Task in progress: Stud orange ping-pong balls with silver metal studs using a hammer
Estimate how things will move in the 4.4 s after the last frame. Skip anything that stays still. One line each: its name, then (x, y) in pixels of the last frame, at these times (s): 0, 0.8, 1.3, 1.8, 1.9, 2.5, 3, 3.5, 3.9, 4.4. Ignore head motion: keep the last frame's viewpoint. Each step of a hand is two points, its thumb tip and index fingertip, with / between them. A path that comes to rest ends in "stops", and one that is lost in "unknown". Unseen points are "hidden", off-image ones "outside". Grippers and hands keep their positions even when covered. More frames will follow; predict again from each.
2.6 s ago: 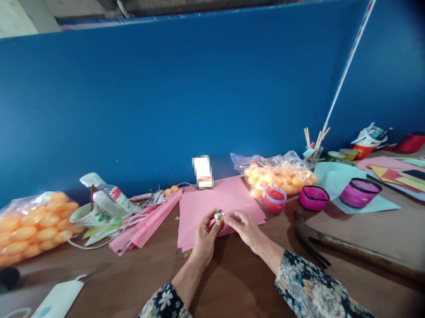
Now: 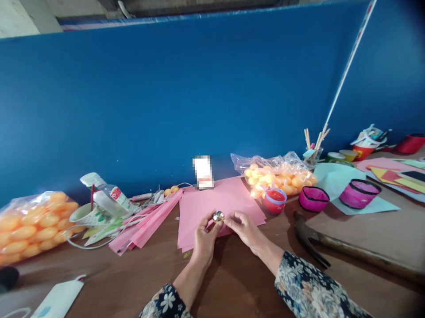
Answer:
studded orange ping-pong ball: (218, 216) (218, 218) (220, 219) (220, 218) (220, 219) (221, 220) (222, 223) stops
left hand: (221, 222)/(214, 209) (222, 222)/(216, 211) (222, 223)/(217, 211) (219, 221)/(219, 210) (219, 221)/(220, 210) (216, 219)/(221, 210) (220, 220)/(222, 213) (220, 220)/(226, 216) (219, 220)/(226, 217) (221, 221)/(225, 213)
right hand: (226, 219)/(226, 224) (226, 219)/(226, 225) (225, 219)/(227, 223) (223, 222)/(224, 214) (223, 223)/(223, 213) (224, 225)/(223, 214) (223, 228)/(222, 218) (223, 229)/(221, 219) stops

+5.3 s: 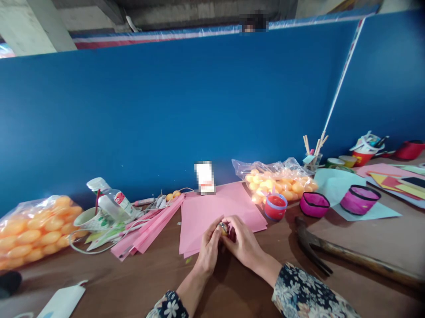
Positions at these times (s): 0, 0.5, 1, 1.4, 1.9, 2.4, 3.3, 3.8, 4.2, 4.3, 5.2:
claw hammer with wooden handle: (353, 256) (353, 256) (353, 256) (353, 256) (353, 256) (353, 256) (353, 256) (361, 261) (346, 274) (344, 283) (267, 270)
right hand: (225, 234)/(223, 224) (225, 234)/(224, 224) (227, 234)/(223, 223) (228, 233)/(222, 221) (227, 231)/(222, 216) (227, 230)/(224, 218) (274, 246)/(267, 227) (351, 260)/(340, 246) (338, 272)/(334, 263) (334, 281)/(328, 272) (261, 269)/(262, 277)

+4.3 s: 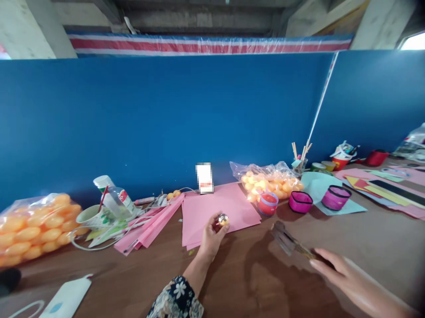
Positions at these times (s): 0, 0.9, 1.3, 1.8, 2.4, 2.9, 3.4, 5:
claw hammer with wooden handle: (322, 261) (263, 250) (261, 247) (260, 249) (290, 257) (332, 259) (347, 259) (356, 263)
right hand: (314, 260)/(310, 255) (258, 251)/(258, 258) (255, 244)/(254, 253) (255, 245)/(254, 255) (285, 256)/(280, 251) (327, 257)/(318, 247) (337, 256)/(330, 245) unknown

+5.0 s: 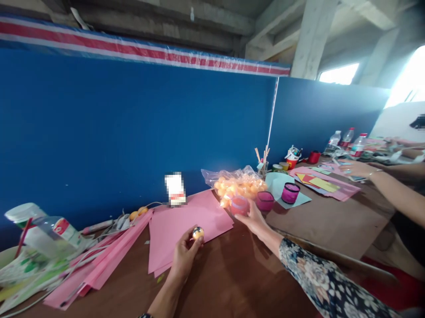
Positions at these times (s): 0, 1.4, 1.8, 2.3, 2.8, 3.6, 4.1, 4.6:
red cup with blue rim: hidden (225, 217) (216, 217) (214, 218) (216, 216) (217, 217) (220, 212) (231, 213)

